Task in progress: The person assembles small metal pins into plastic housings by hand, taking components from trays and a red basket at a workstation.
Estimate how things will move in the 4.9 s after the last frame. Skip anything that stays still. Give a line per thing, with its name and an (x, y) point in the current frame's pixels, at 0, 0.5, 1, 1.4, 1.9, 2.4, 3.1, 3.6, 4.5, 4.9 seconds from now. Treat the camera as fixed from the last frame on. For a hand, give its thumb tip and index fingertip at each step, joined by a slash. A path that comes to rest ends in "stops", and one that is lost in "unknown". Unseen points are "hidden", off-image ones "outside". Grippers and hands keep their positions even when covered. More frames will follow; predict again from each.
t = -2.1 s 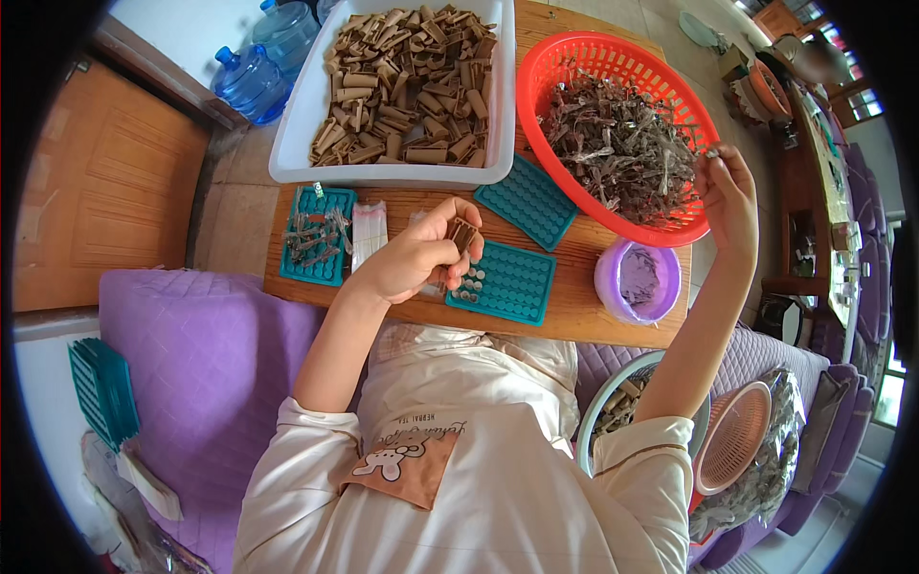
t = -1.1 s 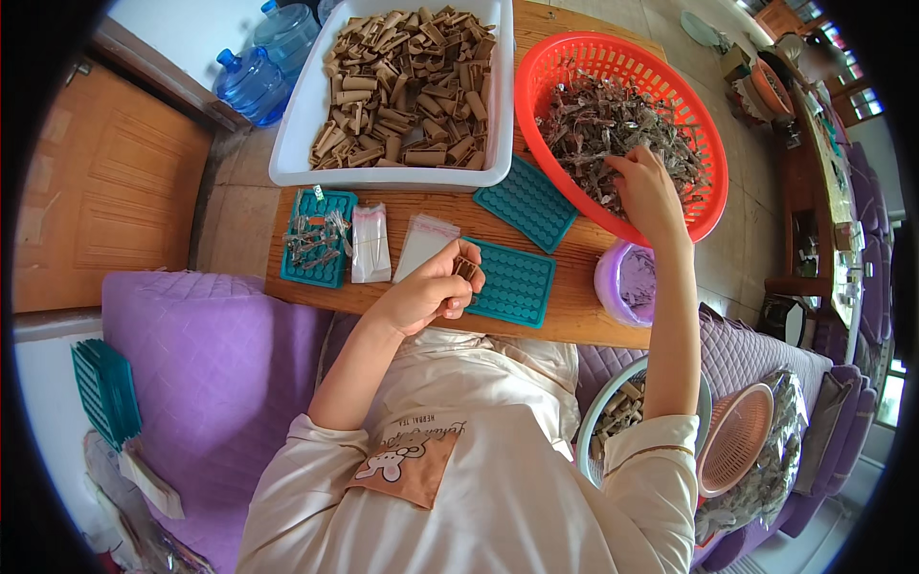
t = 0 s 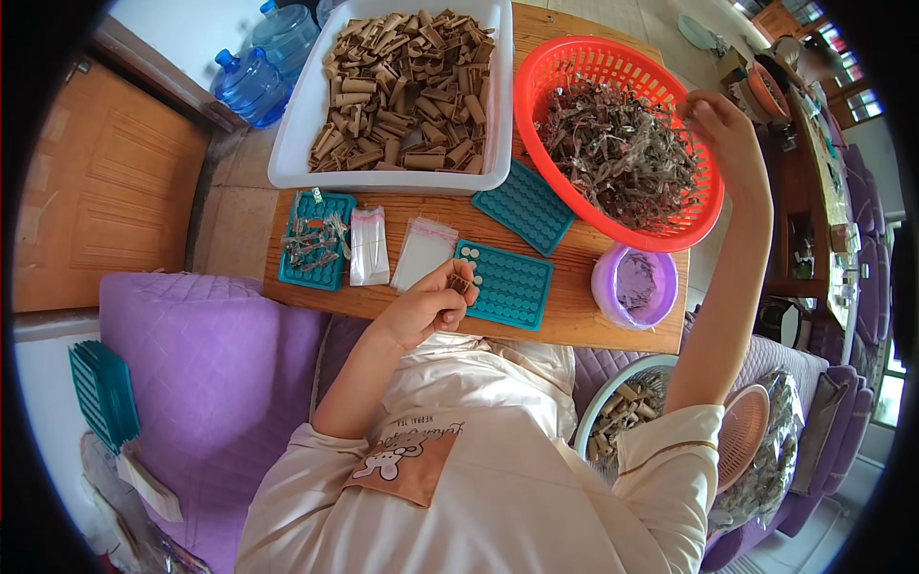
tan plastic housing half: (458, 283) (465, 283) (489, 330) (478, 332) (467, 313) (480, 313) (475, 302) (461, 291) (452, 285) (465, 289)
LED with metal pins: (685, 118) (664, 169) (534, 326) (526, 324) (518, 326) (498, 319) (479, 304) (462, 292) (454, 287) (466, 291)
left hand: (463, 304)/(469, 279) (484, 300)/(497, 274) (533, 340)/(527, 314) (524, 339)/(515, 308) (503, 332)/(503, 291) (480, 335)/(491, 285) (464, 303)/(479, 270) (439, 286)/(461, 258) (433, 287)/(443, 253) (453, 286)/(466, 260)
right hand: (705, 103)/(696, 98) (683, 171)/(674, 161) (543, 325)/(547, 321) (532, 332)/(543, 309) (522, 331)/(532, 309) (503, 332)/(515, 324) (506, 322)/(500, 296) (499, 321)/(512, 289) (492, 315)/(498, 284) (490, 309)/(494, 263)

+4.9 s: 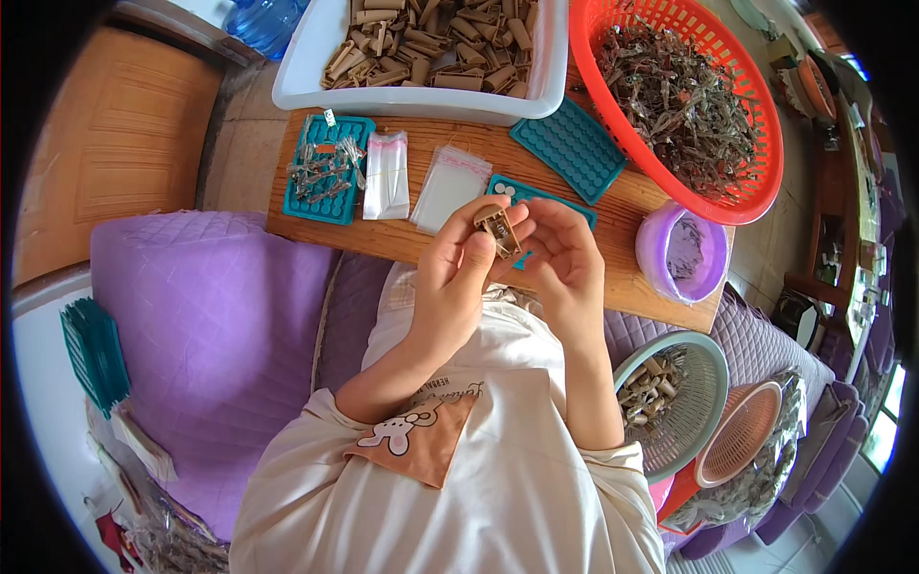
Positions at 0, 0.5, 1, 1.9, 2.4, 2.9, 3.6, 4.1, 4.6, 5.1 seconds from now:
tan plastic housing half: (497, 232) (500, 278) (470, 272) (479, 277) (464, 281) (475, 289) (458, 289) (477, 288) (498, 310) (452, 284)
LED with metal pins: (500, 235) (483, 258) (470, 277) (479, 281) hidden hidden hidden hidden hidden hidden
silver button cell: hidden hidden (501, 188) (489, 261) hidden hidden hidden hidden hidden hidden
silver button cell: hidden hidden hidden hidden hidden hidden (505, 242) (487, 285) hidden hidden
left hand: (484, 228)/(501, 198) (500, 290)/(504, 258) (465, 264)/(474, 238) (477, 267)/(490, 247) (463, 265)/(479, 257) (472, 279)/(488, 261) (456, 277)/(473, 268) (478, 293)/(491, 265) (495, 319)/(504, 296) (456, 284)/(474, 271)
right hand: (524, 259)/(533, 205) (491, 289)/(491, 241) (522, 193)/(521, 181) (495, 270)/(494, 255) (522, 232)/(525, 213) (498, 275)/(500, 268) (519, 244)/(519, 232) (493, 294)/(499, 284) (506, 319)/(504, 292) (451, 168)/(443, 139)

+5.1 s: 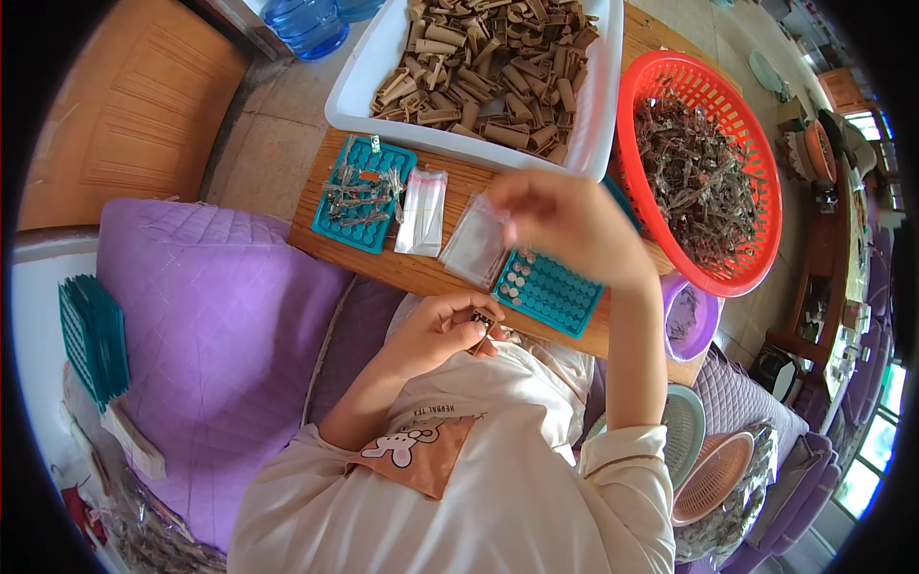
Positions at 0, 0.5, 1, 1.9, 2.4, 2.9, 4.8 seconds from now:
tan plastic housing half: (481, 327) (471, 321) (481, 318) (492, 263) (535, 278) (549, 295) (557, 314)
tan plastic housing half: hidden hidden hidden (584, 205) (560, 284) (565, 299) (564, 315)
LED with metal pins: hidden hidden hidden (493, 271) (537, 283) hidden hidden
left hand: (486, 328)/(502, 318) (482, 333)/(490, 311) (493, 336)/(499, 308) (481, 255)/(494, 228) (532, 284)/(538, 244) (561, 323)/(561, 274) (546, 292)/(573, 289)
right hand: (507, 226)/(501, 197) (493, 60)/(500, 52) (445, 51)/(445, 48) (590, 224)/(583, 201) (553, 306)/(557, 281) (548, 317)/(558, 294) (696, 324)/(696, 320)

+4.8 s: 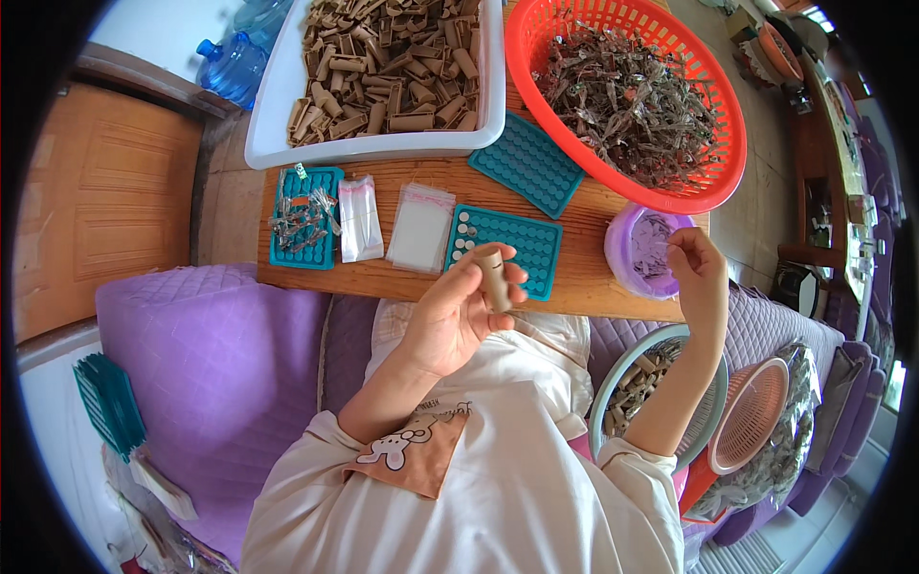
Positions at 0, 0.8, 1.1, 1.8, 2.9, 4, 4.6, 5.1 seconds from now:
tan plastic housing half: (491, 280) (525, 309) (531, 313) (536, 318) (527, 313) (683, 342) hidden hidden
tan plastic housing half: (500, 278) (532, 309) (538, 314) (544, 319) (534, 314) (686, 337) hidden hidden
left hand: (469, 261)/(505, 249) (502, 282)/(541, 292) (510, 285)/(552, 294) (518, 290)/(556, 302) (517, 292)/(551, 290) (440, 158)/(442, 122) (353, 70)/(366, 58) (364, 101)/(356, 77)
right hand: (672, 251)/(671, 247) (566, 282)/(556, 272) (573, 285)/(571, 275) (571, 291)/(571, 284) (559, 306)/(561, 304) (686, 364)/(689, 337) (694, 347)/(699, 327) (605, 83)/(600, 68)

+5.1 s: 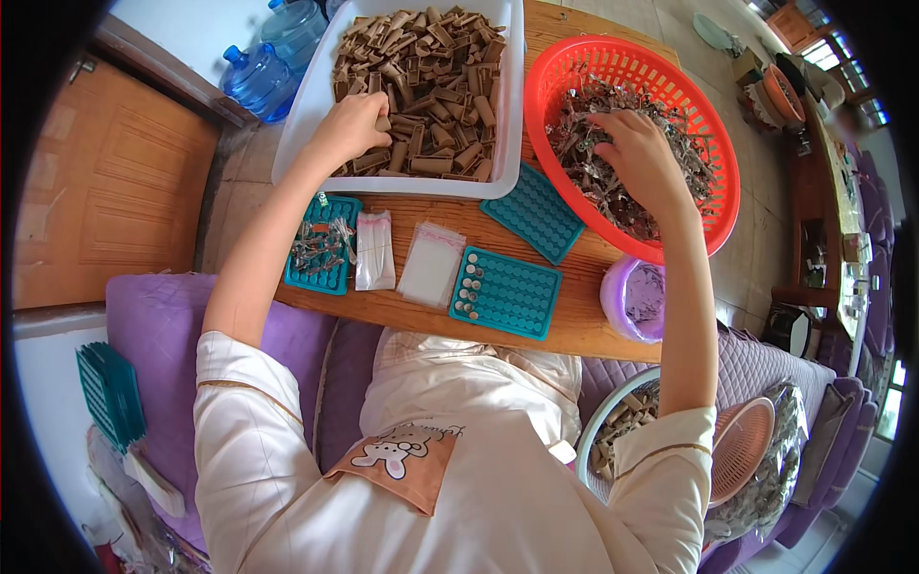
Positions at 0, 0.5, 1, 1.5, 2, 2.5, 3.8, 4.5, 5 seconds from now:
tan plastic housing half: (382, 123) (394, 93) (408, 132) (426, 183) (410, 208) (432, 242) (463, 318) (478, 349) (465, 326)
LED with metal pins: hidden hidden hidden hidden hidden (713, 125) (500, 335) (488, 356) (468, 329)
tangled clump of metal pins: hidden (746, 69) (726, 126) (750, 118) hidden hidden hidden hidden hidden
left hand: (384, 139)/(379, 115) (407, 103)/(401, 95) (439, 134)/(443, 137) (459, 183)/(456, 185) (442, 205)/(441, 206) (458, 243)/(459, 242) (458, 333)/(462, 285) (487, 387)/(483, 325) (462, 334)/(469, 285)
right hand: (608, 141)/(604, 127) (741, 85)/(734, 73) (729, 124)/(719, 114) (741, 129)/(732, 119) (700, 137)/(707, 110) (700, 130)/(691, 106) (507, 340)/(517, 335) (495, 364)/(502, 362) (489, 347)/(489, 325)

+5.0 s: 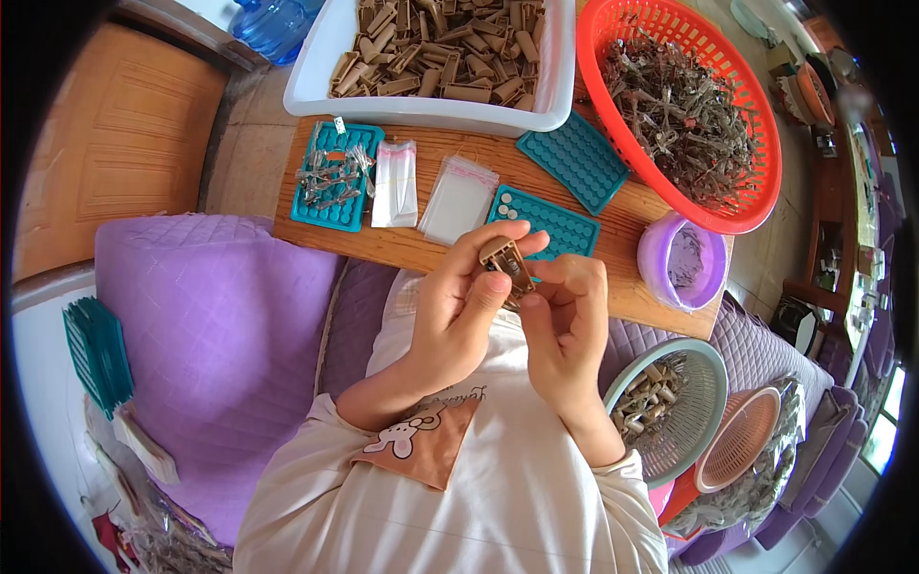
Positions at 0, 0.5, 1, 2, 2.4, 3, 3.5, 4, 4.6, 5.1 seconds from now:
tan plastic housing half: (508, 270) (485, 242) (500, 262) (473, 262) (466, 265) (484, 270) (498, 276) (471, 265) (478, 269) (495, 279)
LED with metal pins: (513, 274) (487, 245) hidden hidden hidden hidden (498, 274) hidden hidden hidden
silver button cell: hidden hidden hidden hidden hidden (497, 280) (513, 295) hidden hidden hidden
left hand: (510, 278)/(518, 222) (465, 235)/(473, 202) (498, 277)/(498, 242) (472, 258)/(480, 234) (464, 256)/(476, 241) (486, 277)/(489, 242) (497, 282)/(501, 247) (469, 264)/(476, 242) (481, 269)/(486, 244) (503, 294)/(506, 269)
right hand: (530, 298)/(536, 272) (514, 283)/(526, 230) (497, 270)/(501, 228) (490, 262)/(486, 245) (523, 219)/(523, 198) (495, 281)/(505, 282) (510, 296)/(525, 304) (512, 244)/(512, 224) (512, 246)/(515, 224) (514, 279)/(513, 262)

